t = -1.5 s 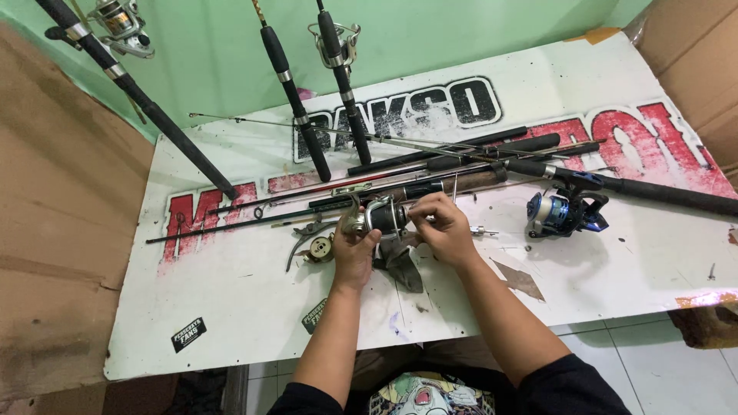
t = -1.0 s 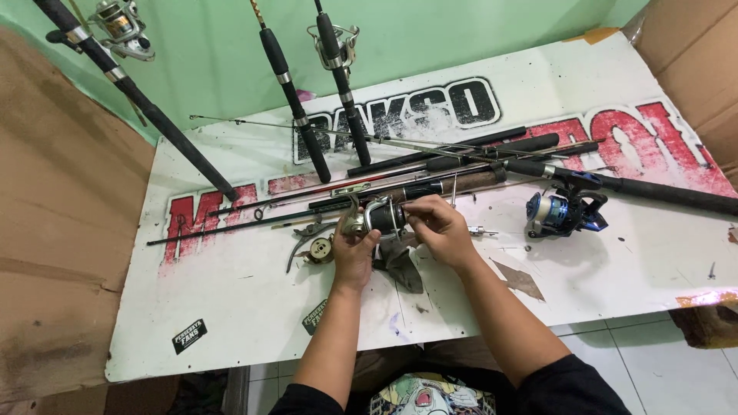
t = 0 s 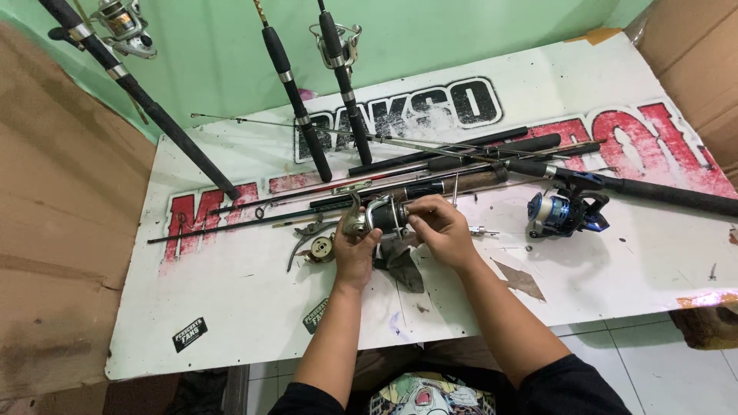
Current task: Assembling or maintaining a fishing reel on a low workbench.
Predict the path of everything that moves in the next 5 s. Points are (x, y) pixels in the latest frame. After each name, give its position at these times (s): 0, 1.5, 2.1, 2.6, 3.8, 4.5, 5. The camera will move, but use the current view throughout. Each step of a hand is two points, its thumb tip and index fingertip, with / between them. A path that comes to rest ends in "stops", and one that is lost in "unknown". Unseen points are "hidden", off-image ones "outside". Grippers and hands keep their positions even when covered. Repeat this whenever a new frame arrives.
silver spinning reel body: (363, 219) (364, 220) (362, 219) (362, 220) (363, 218) (366, 216) (362, 204)
black reel spool: (392, 214) (394, 216) (392, 216) (392, 217) (393, 212) (448, 194) (485, 196)
left hand: (377, 229)/(362, 208) (378, 231)/(363, 210) (376, 232)/(361, 210) (376, 231)/(362, 210) (376, 227)/(363, 209) (370, 225)/(362, 211) (351, 212)/(356, 201)
right hand: (414, 219)/(410, 210) (414, 220)/(409, 210) (412, 222)/(409, 216) (411, 222)/(410, 216) (414, 225)/(413, 202) (450, 208)/(459, 178) (478, 208)/(491, 179)

